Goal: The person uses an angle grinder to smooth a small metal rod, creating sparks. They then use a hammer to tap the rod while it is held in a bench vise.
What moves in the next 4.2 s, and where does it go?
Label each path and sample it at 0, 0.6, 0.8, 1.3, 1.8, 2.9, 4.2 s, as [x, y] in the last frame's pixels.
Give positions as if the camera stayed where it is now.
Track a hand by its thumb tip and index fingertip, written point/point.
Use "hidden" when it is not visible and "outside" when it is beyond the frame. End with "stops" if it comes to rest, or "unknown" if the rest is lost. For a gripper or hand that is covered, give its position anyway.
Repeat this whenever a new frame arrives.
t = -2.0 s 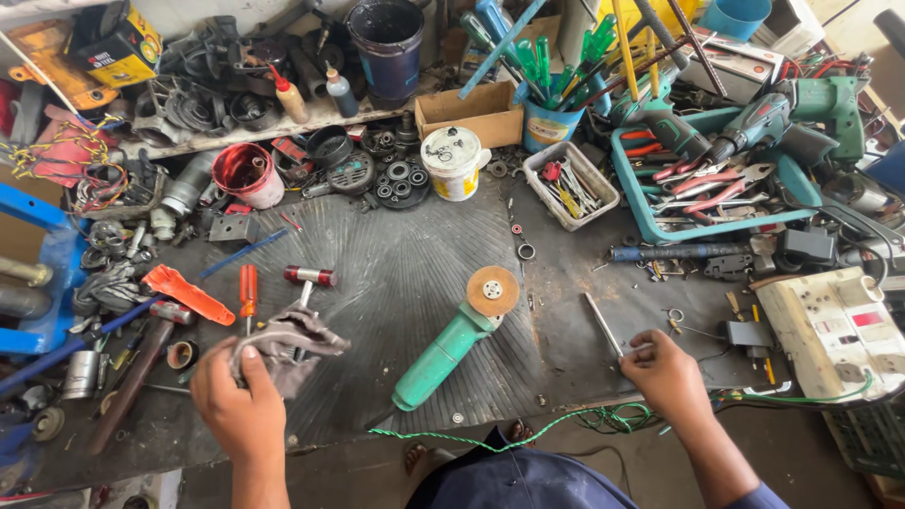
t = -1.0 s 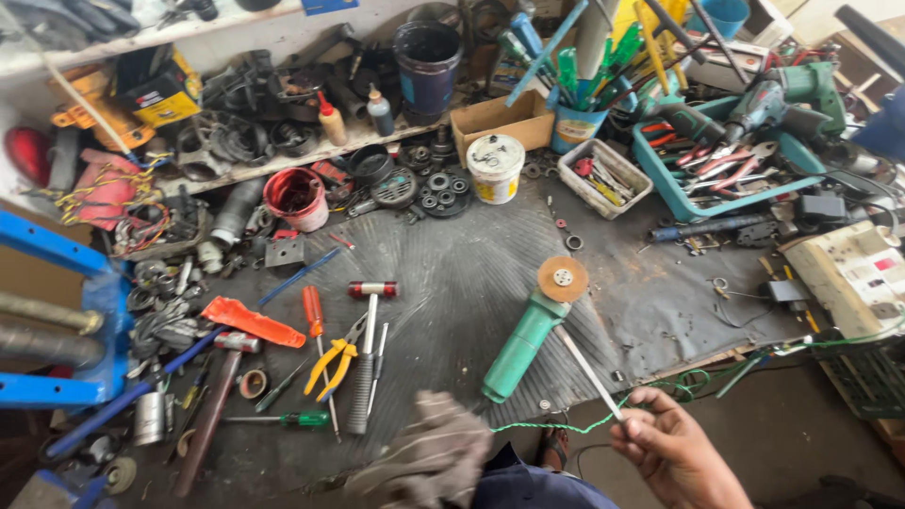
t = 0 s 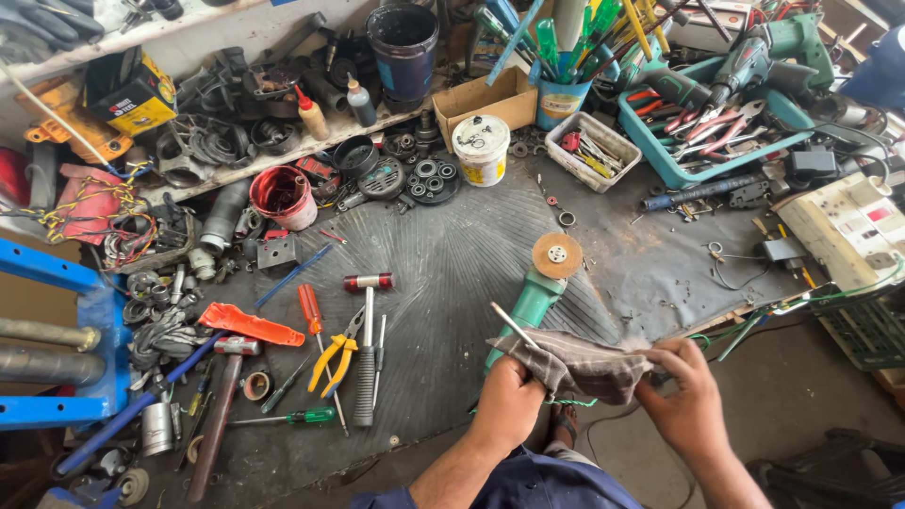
grey striped rag: [583, 366] [637, 355] [623, 340] [636, 344] [626, 341] [626, 305] [620, 302]
small metal rod: [518, 329] [597, 302] [605, 295] [597, 310] [590, 313] [598, 272] [591, 264]
left hand: [550, 374]/[561, 369] [607, 350]/[603, 345] [616, 341]/[617, 336] [628, 325]/[619, 315] [609, 327]/[614, 323] [552, 309]/[515, 293] [551, 312]/[512, 293]
right hand: [639, 383]/[642, 358] [667, 342]/[620, 329] [624, 356]/[628, 316] [632, 339]/[629, 323] [612, 346]/[623, 321] [627, 295]/[628, 282] [619, 287]/[626, 276]

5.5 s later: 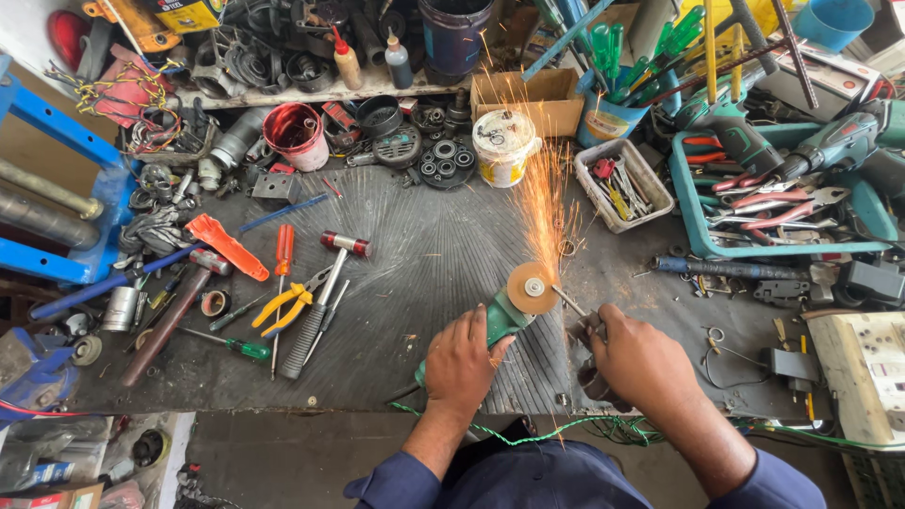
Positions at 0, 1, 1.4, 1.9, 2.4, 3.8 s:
right hand: [594, 335]/[609, 327] [593, 335]/[604, 330] [592, 342]/[603, 338] [587, 342]/[598, 338] [589, 342]/[598, 334] [588, 349]/[598, 343]

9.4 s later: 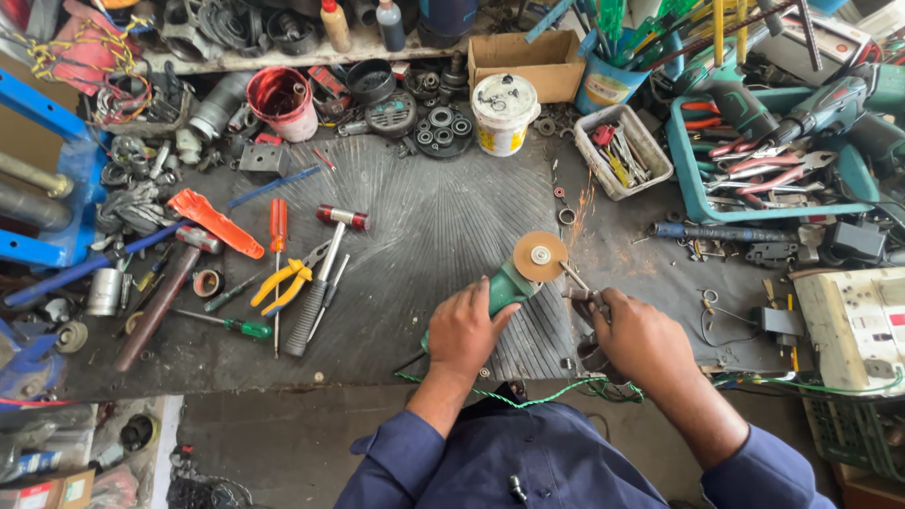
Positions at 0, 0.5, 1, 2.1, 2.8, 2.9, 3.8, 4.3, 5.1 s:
grey striped rag: [590, 336] [596, 331] [597, 327] [589, 336] [610, 380] [603, 382] [582, 371] [614, 362] [587, 328]
small metal rod: [577, 279] [574, 277] [575, 277] [574, 282] [587, 314] [584, 316] [564, 315] [590, 312] [571, 293]
left hand: [517, 309]/[483, 280] [511, 313]/[482, 279] [498, 322]/[484, 279] [496, 327]/[489, 280] [565, 370]/[554, 336] [587, 387]/[576, 342] [600, 356]/[568, 362] [595, 360]/[588, 354] [601, 329]/[613, 326]
right hand: [596, 311]/[608, 306] [598, 308]/[612, 301] [601, 308]/[609, 298] [595, 317]/[605, 306] [623, 353]/[585, 352] [616, 341]/[576, 347] [545, 412]/[595, 332] [599, 359]/[607, 338] [585, 349]/[589, 318]

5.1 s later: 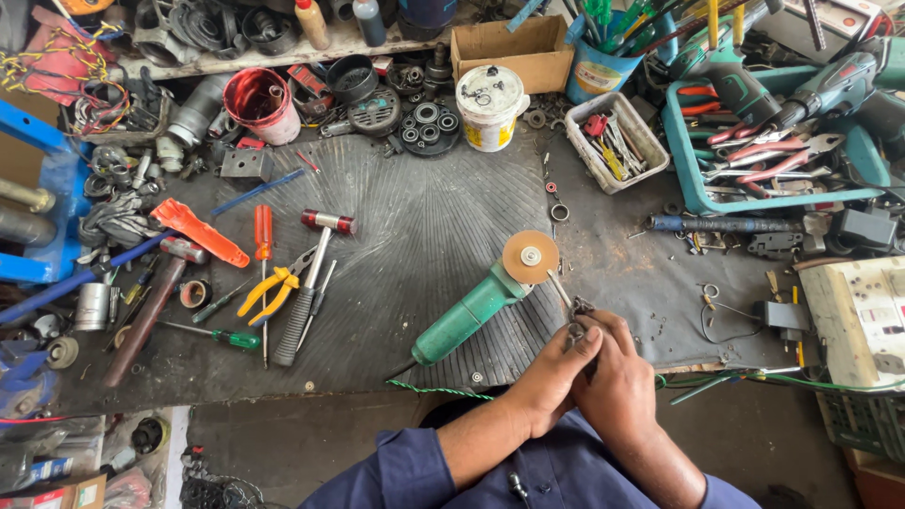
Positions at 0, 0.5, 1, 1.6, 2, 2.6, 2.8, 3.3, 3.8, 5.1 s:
left hand: [591, 332]/[606, 326] [571, 322]/[595, 322] [571, 320]/[597, 322] stops

